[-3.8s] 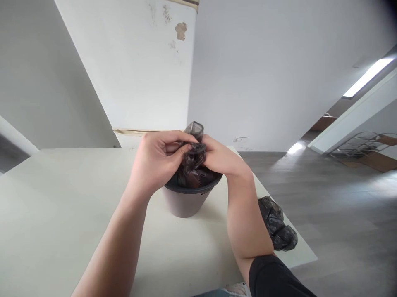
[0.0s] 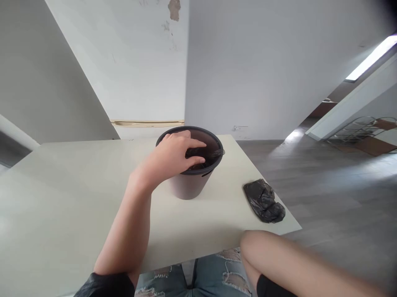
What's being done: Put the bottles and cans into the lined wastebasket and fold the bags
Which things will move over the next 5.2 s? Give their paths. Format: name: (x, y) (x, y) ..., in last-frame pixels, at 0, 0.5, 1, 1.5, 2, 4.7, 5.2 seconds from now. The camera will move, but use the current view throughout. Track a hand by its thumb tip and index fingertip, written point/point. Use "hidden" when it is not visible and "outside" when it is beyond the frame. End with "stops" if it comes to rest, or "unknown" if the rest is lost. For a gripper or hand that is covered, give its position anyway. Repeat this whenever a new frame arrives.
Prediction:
dark plastic bag filled with bottles and cans: (208, 155) (199, 155) (196, 152) (196, 154) (192, 152) (256, 161) (250, 185)
mauve wastebasket with dark rim: (189, 173) (189, 173) (189, 173) (189, 173) (189, 173) (182, 159) (182, 158)
white wired earphone: hidden hidden (245, 227) (171, 222) (167, 228) stops
left hand: (202, 156)/(207, 148) (203, 149)/(204, 154) (203, 143)/(199, 149) (199, 141)/(200, 146) (196, 133)/(201, 131) (163, 135)/(166, 138) (167, 130)/(166, 138)

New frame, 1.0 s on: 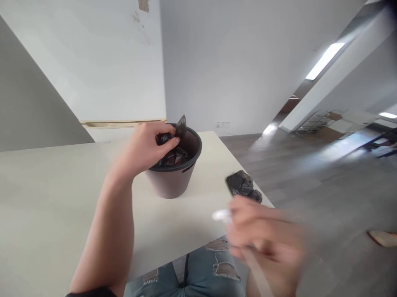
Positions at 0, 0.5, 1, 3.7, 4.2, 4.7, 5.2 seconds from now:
dark plastic bag filled with bottles and cans: (174, 149) (176, 152) (171, 150) (232, 153) (229, 177) (221, 181) (221, 181)
empty dark plastic bin liner: (243, 186) (243, 186) (243, 186) (243, 186) (243, 186) (258, 197) hidden
mauve wastebasket with dark rim: (172, 171) (172, 171) (172, 171) (162, 158) (162, 157) (162, 158) (155, 170)
white wired earphone: (222, 216) (157, 223) (153, 230) stops
left hand: (179, 139)/(176, 146) (175, 138)/(178, 143) (170, 130)/(176, 127) (140, 134)/(143, 138) (143, 129)/(144, 137) (140, 127)/(145, 126) (164, 122)/(171, 127)
right hand: (209, 234)/(213, 236) (168, 248)/(164, 240) (194, 151)/(192, 143) (248, 124)/(252, 135) (245, 155)/(247, 158) (253, 192)/(255, 186) (278, 183)/(265, 164)

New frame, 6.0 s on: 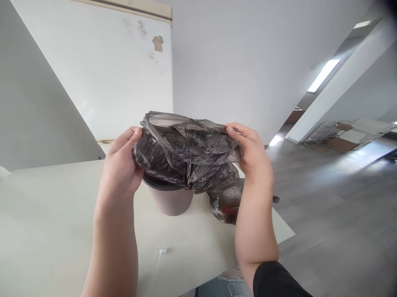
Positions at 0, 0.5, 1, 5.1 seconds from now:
empty dark plastic bin liner: (188, 153) (171, 150) (175, 162) (162, 178)
right hand: (226, 124)/(226, 128) (188, 153)/(184, 147) (205, 130)/(208, 138) unknown

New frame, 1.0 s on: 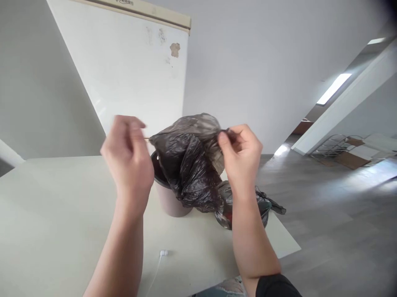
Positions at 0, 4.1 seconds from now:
empty dark plastic bin liner: (189, 161) (173, 177)

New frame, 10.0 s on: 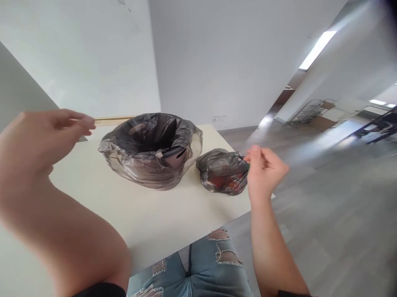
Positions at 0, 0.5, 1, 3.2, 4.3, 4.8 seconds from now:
dark plastic bag filled with bottles and cans: (223, 172) (222, 172) (222, 172) (132, 178) (125, 172) (126, 175)
empty dark plastic bin liner: (151, 148) (155, 151) (157, 153) (204, 139) stops
mauve wastebasket with dark rim: (153, 161) (156, 162) (158, 162) (202, 154) stops
right hand: (260, 149)/(249, 156) (254, 166)/(251, 159) (241, 170)/(249, 157) (152, 169)/(153, 168) (142, 191)/(144, 187) (140, 190)/(141, 185)

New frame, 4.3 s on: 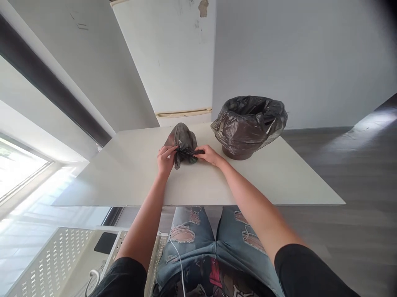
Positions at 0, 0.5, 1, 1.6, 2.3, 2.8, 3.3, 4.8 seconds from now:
left hand: (175, 150)/(179, 147) (178, 152)/(177, 150) (164, 149)/(168, 147) (179, 152)/(173, 147) (159, 147)/(159, 147) (159, 145)/(163, 149) (160, 145)/(160, 146) (174, 152)/(174, 150)
right hand: (194, 155)/(195, 154) (192, 154)/(193, 152) (198, 144)/(195, 142) (201, 143)/(199, 142) (200, 144)/(198, 143) (203, 139)/(203, 146) (205, 139)/(204, 140) (209, 138)/(209, 142)

